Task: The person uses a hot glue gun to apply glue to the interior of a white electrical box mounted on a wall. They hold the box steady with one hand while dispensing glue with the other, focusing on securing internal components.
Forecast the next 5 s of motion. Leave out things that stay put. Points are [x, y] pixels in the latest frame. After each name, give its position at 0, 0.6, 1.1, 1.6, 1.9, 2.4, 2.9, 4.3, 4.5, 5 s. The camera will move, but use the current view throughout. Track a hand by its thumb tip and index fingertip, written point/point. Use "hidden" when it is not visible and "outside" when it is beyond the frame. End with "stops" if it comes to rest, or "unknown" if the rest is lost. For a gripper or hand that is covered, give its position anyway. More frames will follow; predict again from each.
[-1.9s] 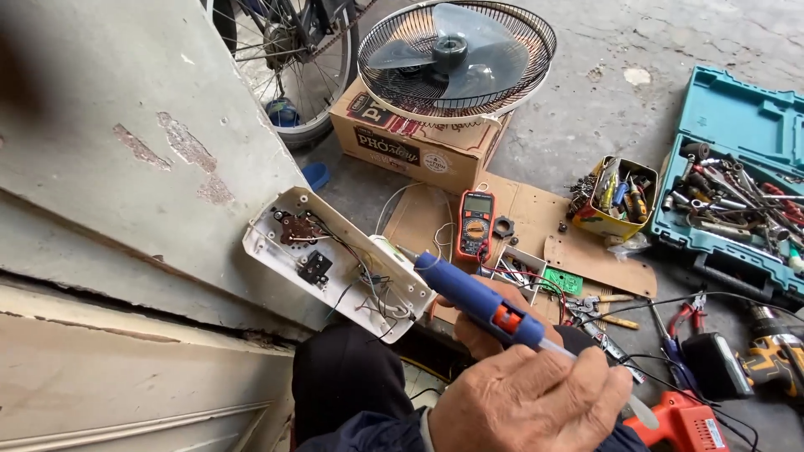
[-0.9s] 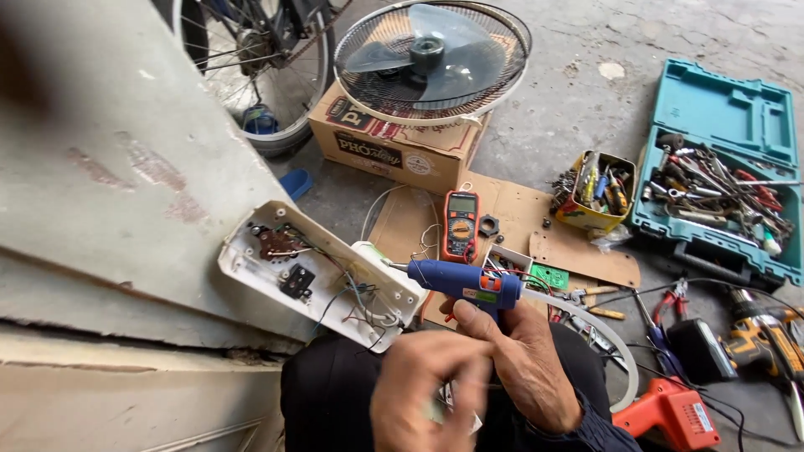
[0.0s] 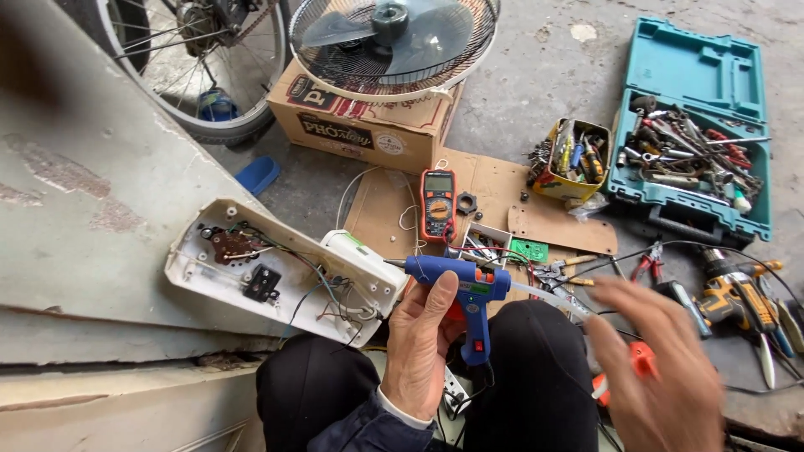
blue hot glue gun: [460, 280] [477, 285] [488, 294] [484, 302] [486, 311] [481, 303] [473, 304] [491, 289] [491, 288] [482, 275]
long translucent glue stick: [572, 308] [553, 294] [564, 309] [559, 318] [559, 322] [551, 325] [546, 325] [559, 328] [558, 324] [588, 318]
left hand: [447, 277]/[455, 266] [498, 310]/[503, 287] [514, 328]/[517, 312] [504, 334]/[506, 306] [505, 340]/[506, 310] [501, 344]/[502, 312] [497, 340]/[498, 309] [508, 326]/[508, 303] [509, 326]/[510, 308] [501, 305]/[502, 279]
right hand: [588, 326]/[577, 298] [559, 304]/[546, 300] [570, 322]/[561, 308] [569, 329]/[553, 322] [568, 333]/[554, 324] [551, 336]/[555, 323] [554, 336]/[548, 335] [566, 329]/[552, 342] [564, 337]/[552, 330] [559, 312]/[566, 283]

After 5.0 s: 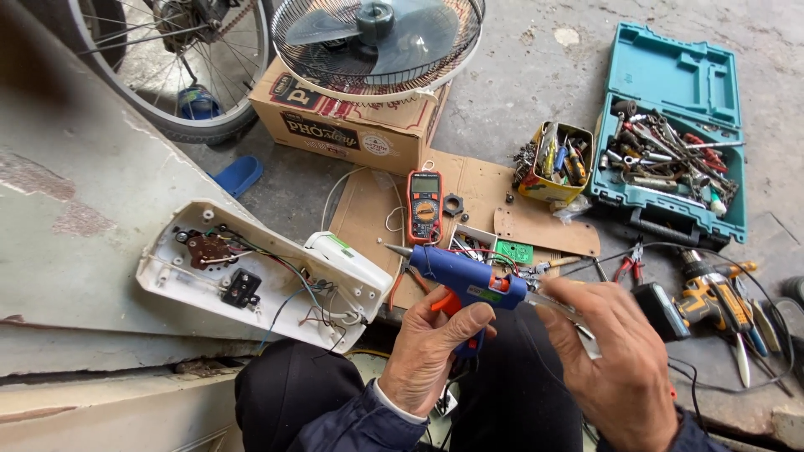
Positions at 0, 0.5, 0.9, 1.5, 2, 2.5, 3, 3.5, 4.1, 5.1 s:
blue hot glue gun: [467, 277] [447, 272] [398, 264] [352, 238] [329, 269] [310, 268] [355, 247] [377, 213] [384, 213] [347, 245]
long translucent glue stick: [572, 320] [552, 307] [511, 281] [447, 240] [423, 257] [389, 245] [435, 232] [457, 252] [461, 259] [431, 258]
thin white pull cord: hidden hidden hidden hidden [184, 263] [184, 263] [184, 263] [177, 267] [164, 275] [218, 319]
left hand: [487, 307]/[487, 281] [462, 299]/[457, 273] [342, 386]/[338, 313] [211, 315]/[184, 274] [202, 308]/[182, 272] [181, 321]/[166, 293] [120, 277]/[153, 251] [143, 254]/[159, 222] [166, 285]/[181, 267] [217, 312]/[219, 300]
right hand: [544, 314]/[551, 285] [464, 328]/[474, 308] [386, 315]/[383, 283] [339, 275]/[330, 272] [321, 298]/[339, 320] [309, 291]/[330, 306] [347, 273]/[341, 284] [365, 226]/[373, 203] [369, 229]/[365, 215] [335, 274]/[339, 268]

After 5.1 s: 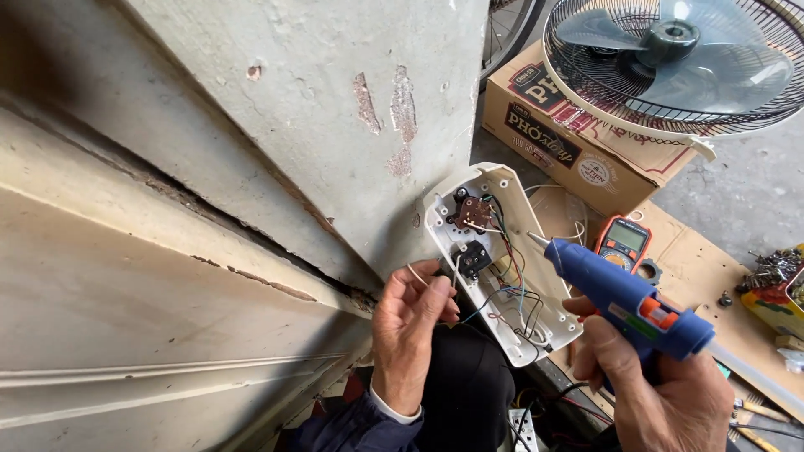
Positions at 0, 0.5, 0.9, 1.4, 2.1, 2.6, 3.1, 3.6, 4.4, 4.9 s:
blue hot glue gun: [622, 299] [555, 288] [538, 273] [533, 266] [528, 268] [528, 269] [529, 270] [541, 271] [524, 272] [525, 270]
long translucent glue stick: [760, 383] [698, 347] [680, 304] [668, 290] [664, 293] [665, 294] [664, 296] [677, 301] stops
left hand: [443, 284]/[439, 270] [466, 291]/[458, 294] [459, 289]/[453, 300] stops
right hand: [597, 323]/[591, 313] [533, 316]/[544, 343] [523, 301]/[562, 344] [520, 294]/[559, 320] [512, 297]/[561, 324] [514, 300]/[552, 309] [512, 304]/[551, 298] [523, 299]/[572, 337] [510, 304]/[547, 312] [509, 302]/[553, 322]

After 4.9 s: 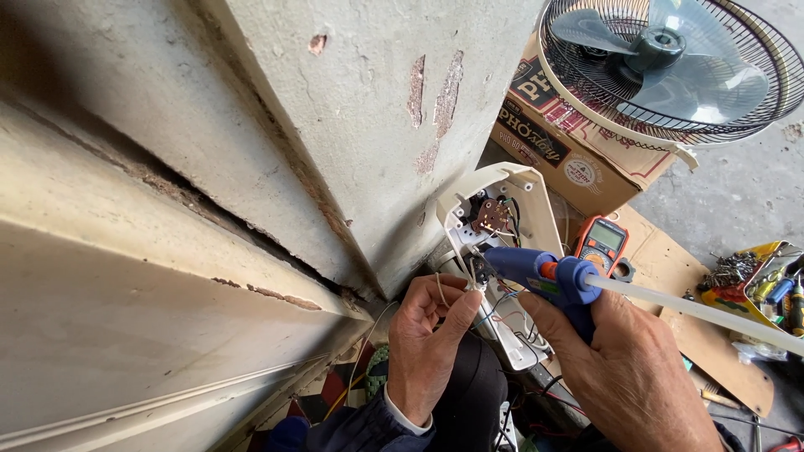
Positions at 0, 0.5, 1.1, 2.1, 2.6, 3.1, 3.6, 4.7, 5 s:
blue hot glue gun: [544, 274] [561, 256] [550, 253] [549, 254] [555, 256] [547, 256] [553, 263] [562, 262] [555, 263]
long translucent glue stick: [700, 310] [723, 259] [728, 267] [726, 270] [727, 273] [717, 270] [721, 286] stops
right hand: [528, 307]/[570, 327] [545, 283]/[569, 319] [538, 279]/[543, 281] [536, 279]/[561, 296] [544, 284]/[549, 288] [537, 284]/[554, 298] [542, 294]/[570, 316] [548, 295]/[568, 309] [541, 289]/[580, 327]

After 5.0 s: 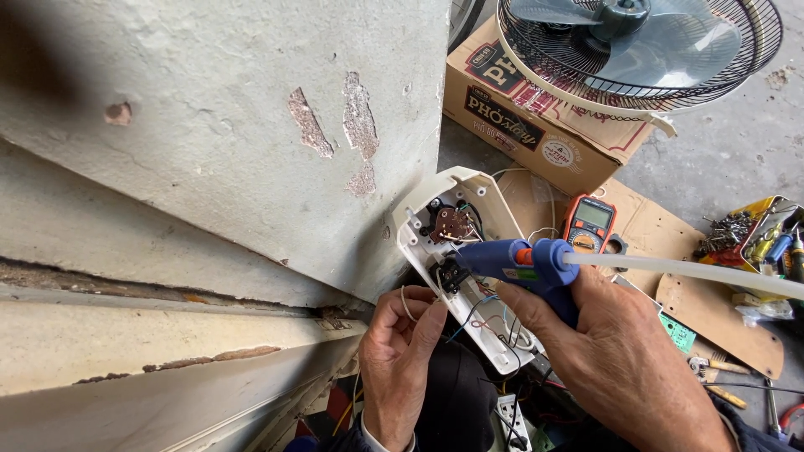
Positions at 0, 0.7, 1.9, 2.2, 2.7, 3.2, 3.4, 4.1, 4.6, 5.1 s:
blue hot glue gun: [519, 264] [511, 260] [502, 255] [507, 258] [513, 258] [513, 255] [508, 254] [519, 259] [509, 258] [518, 256]
long translucent glue stick: [691, 270] [687, 267] [677, 257] [680, 261] [686, 260] [685, 255] [683, 253] [689, 261] stops
right hand: [507, 294]/[552, 328] [502, 292]/[544, 315] [493, 289]/[546, 316] [501, 297]/[548, 310] [507, 301]/[565, 318] [505, 295]/[557, 308] [500, 293]/[558, 311] [511, 299]/[560, 316] [503, 294]/[548, 311] [507, 290]/[550, 313]

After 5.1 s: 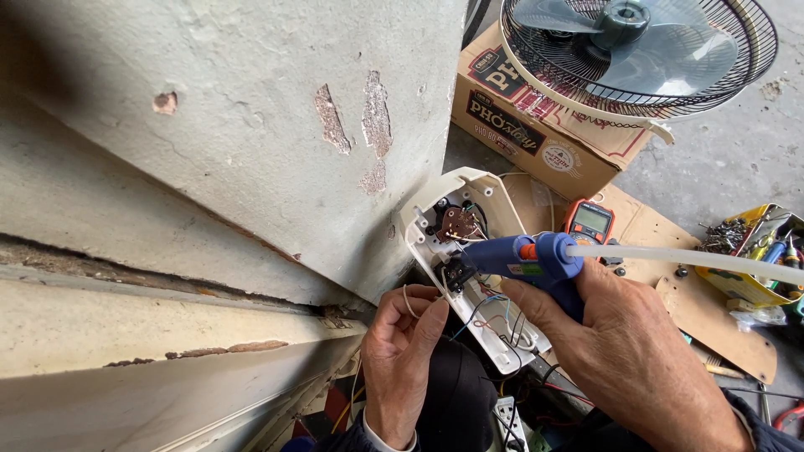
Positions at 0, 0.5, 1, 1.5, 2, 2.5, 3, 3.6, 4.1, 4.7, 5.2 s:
blue hot glue gun: [523, 256] [522, 255] [532, 257] [517, 261] [521, 262] [525, 267] [525, 271] [543, 269] [583, 263] [770, 344] [801, 396]
long translucent glue stick: [691, 257] [694, 257] [700, 263] [700, 272] [695, 272] [692, 280] [683, 281] [698, 280] [739, 279] outside outside
left hand: [441, 310]/[435, 316] [442, 311]/[435, 318] [442, 312]/[436, 317] [441, 313]/[436, 315] [440, 311]/[432, 313] [440, 312]/[432, 313] [438, 312]/[431, 314] [437, 312]/[430, 314] [437, 309]/[432, 308] [590, 415]/[584, 391] outside
right hand: [511, 290]/[553, 313] [510, 289]/[552, 310] [519, 291]/[557, 310] [508, 296]/[552, 318] [510, 301]/[547, 308] [513, 303]/[566, 329] [512, 306]/[555, 327] [530, 304]/[555, 322] [565, 295]/[586, 333] [738, 375]/[714, 340] [803, 432]/[752, 385]

